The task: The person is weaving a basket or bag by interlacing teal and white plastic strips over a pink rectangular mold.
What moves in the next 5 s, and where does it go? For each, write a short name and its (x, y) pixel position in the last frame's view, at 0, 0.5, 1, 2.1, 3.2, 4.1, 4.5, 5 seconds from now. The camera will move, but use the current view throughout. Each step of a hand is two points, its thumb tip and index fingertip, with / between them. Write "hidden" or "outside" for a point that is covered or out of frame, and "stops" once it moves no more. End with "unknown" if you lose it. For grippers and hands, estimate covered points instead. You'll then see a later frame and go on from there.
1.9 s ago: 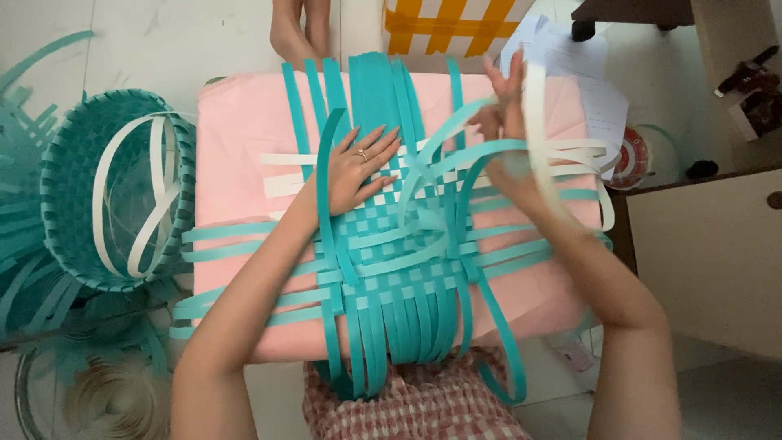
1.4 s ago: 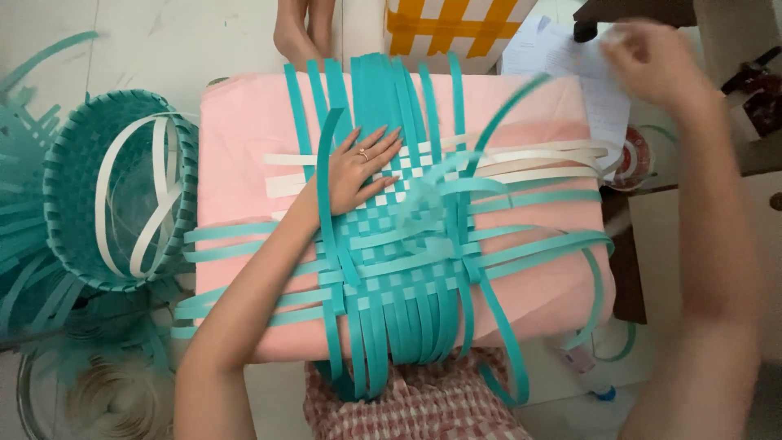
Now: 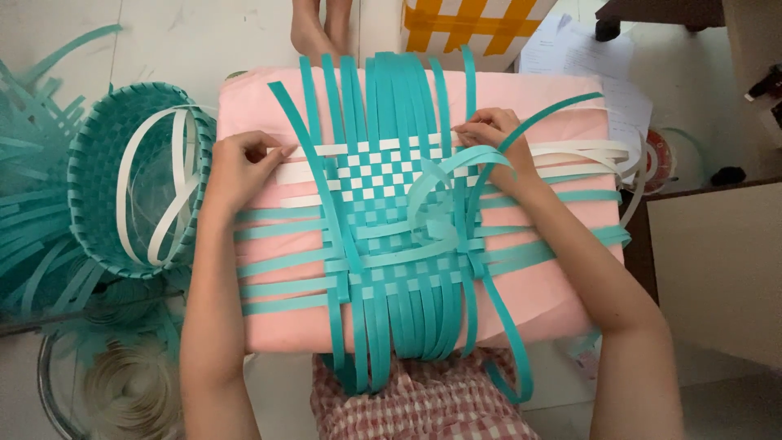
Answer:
long white plastic strip: (433, 138) (433, 139) (434, 142) (437, 149) (393, 148) stops
left hand: (286, 150)/(280, 151) (294, 152)/(291, 115) (339, 158)/(336, 124) (340, 177)/(345, 149) (333, 175)/(344, 155) (303, 157)/(311, 136) (334, 155)/(360, 121) (363, 157)/(383, 129)
right hand: (461, 136)/(459, 131) (460, 136)/(456, 131) (458, 137)/(458, 133) (446, 160)/(442, 131) (390, 176)/(384, 121) (391, 172)/(377, 137) (384, 170)/(373, 140) (392, 164)/(390, 122)

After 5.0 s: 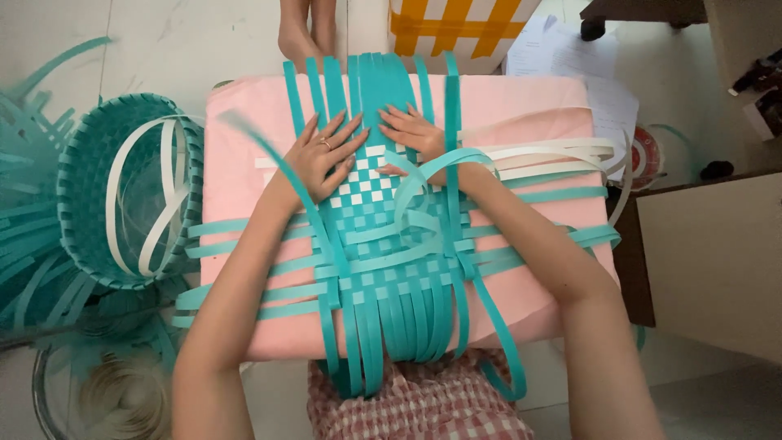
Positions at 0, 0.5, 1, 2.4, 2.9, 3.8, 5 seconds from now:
long white plastic strip: (379, 150) (379, 150) (379, 150) (421, 143) (408, 86) (440, 90) (447, 63)
right hand: (379, 166)/(375, 124) (379, 166)/(372, 125) (386, 145)/(378, 108) (436, 142)/(437, 120) (413, 55)/(407, 51) (387, 151)/(386, 137) (405, 132)/(402, 116)

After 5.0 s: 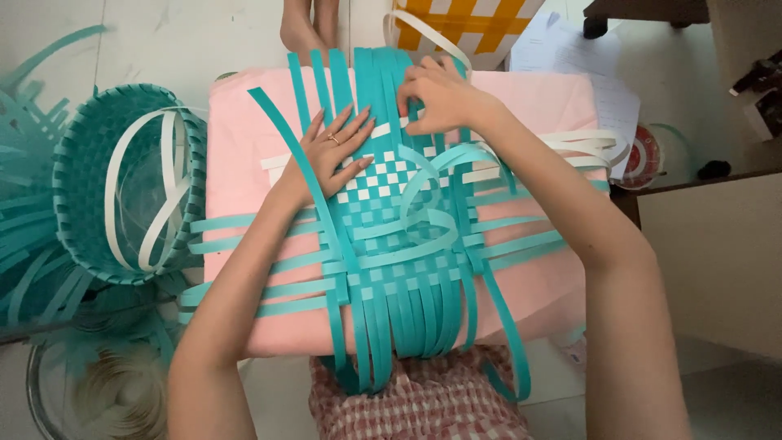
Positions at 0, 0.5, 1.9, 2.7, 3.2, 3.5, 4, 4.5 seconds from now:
long white plastic strip: (457, 59) (385, 38) (381, 62) (418, 80) (428, 89) (433, 97) (420, 76) (422, 79)
right hand: (413, 129)/(410, 113) (392, 32)/(396, 18) (400, 53)/(396, 16) (413, 94)/(399, 69) (383, 116)/(428, 55) (393, 122)/(394, 119) (395, 123)/(394, 114) (402, 122)/(395, 129)

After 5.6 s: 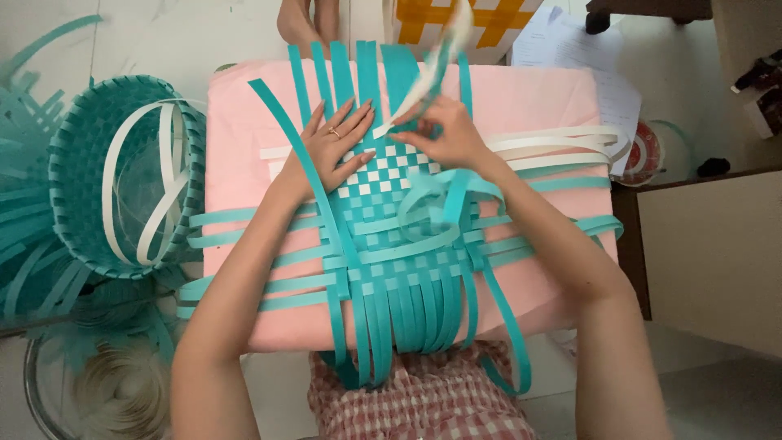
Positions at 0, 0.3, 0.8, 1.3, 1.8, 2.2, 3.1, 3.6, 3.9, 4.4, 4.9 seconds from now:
long white plastic strip: (425, 86) (451, 98) (440, 100) (431, 78) (433, 76) (430, 71) (444, 97) (445, 85) (452, 77) (443, 104) (434, 125)
left hand: (372, 157)/(376, 111) (371, 155)/(378, 111) (373, 156)/(377, 112) (372, 155)/(376, 112) (373, 154)/(374, 111) (372, 155)/(374, 112) (372, 157)/(378, 113) (373, 157)/(377, 114) (372, 158)/(378, 114) (373, 157)/(378, 114) (345, 126)/(345, 84)
right hand: (396, 137)/(397, 126) (416, 127)/(402, 101) (430, 139)/(416, 129) (411, 132)/(411, 111) (404, 128)/(408, 97) (413, 142)/(425, 134) (428, 127)/(438, 112) (422, 126)/(434, 111) (429, 144)/(441, 133) (453, 118)/(448, 89) (438, 137)/(435, 110)

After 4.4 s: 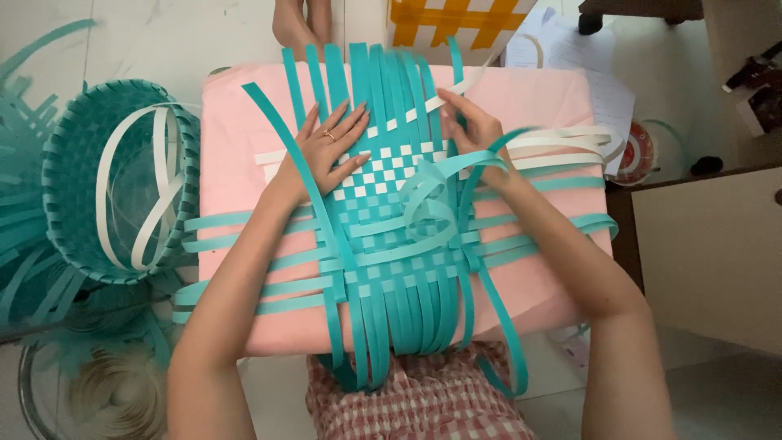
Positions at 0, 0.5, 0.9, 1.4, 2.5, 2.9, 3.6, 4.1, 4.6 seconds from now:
long white plastic strip: (435, 103) (426, 125) (432, 132) (433, 134) (443, 122) stops
left hand: (367, 157)/(370, 114) (337, 126)/(337, 84) (321, 135)/(324, 107) (303, 146)/(293, 146) (282, 155)/(275, 149) stops
right hand: (446, 117)/(440, 88) (431, 136)/(427, 109) (436, 124)/(442, 125) (437, 124)/(447, 125) (520, 104)/(548, 60) (501, 100)/(507, 90) (552, 125)/(556, 121) (575, 98)/(610, 112) (584, 73)/(593, 94)

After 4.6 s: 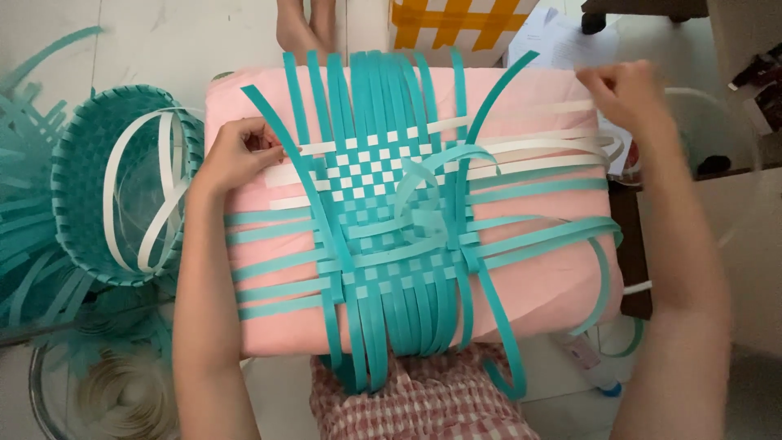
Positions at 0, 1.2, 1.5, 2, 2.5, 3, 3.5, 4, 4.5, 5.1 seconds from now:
long white plastic strip: (442, 125) (438, 129) (439, 134) (440, 139) (439, 139) (438, 135) (397, 141) (389, 147) stops
right hand: (586, 71)/(596, 91) (457, 120)/(461, 115) (449, 128)/(458, 125) (450, 128)/(459, 127) (449, 128)/(456, 112) (446, 127)/(455, 116) (400, 173)/(392, 126) (392, 178)/(385, 140) (398, 173)/(387, 138) (397, 173)/(388, 140)

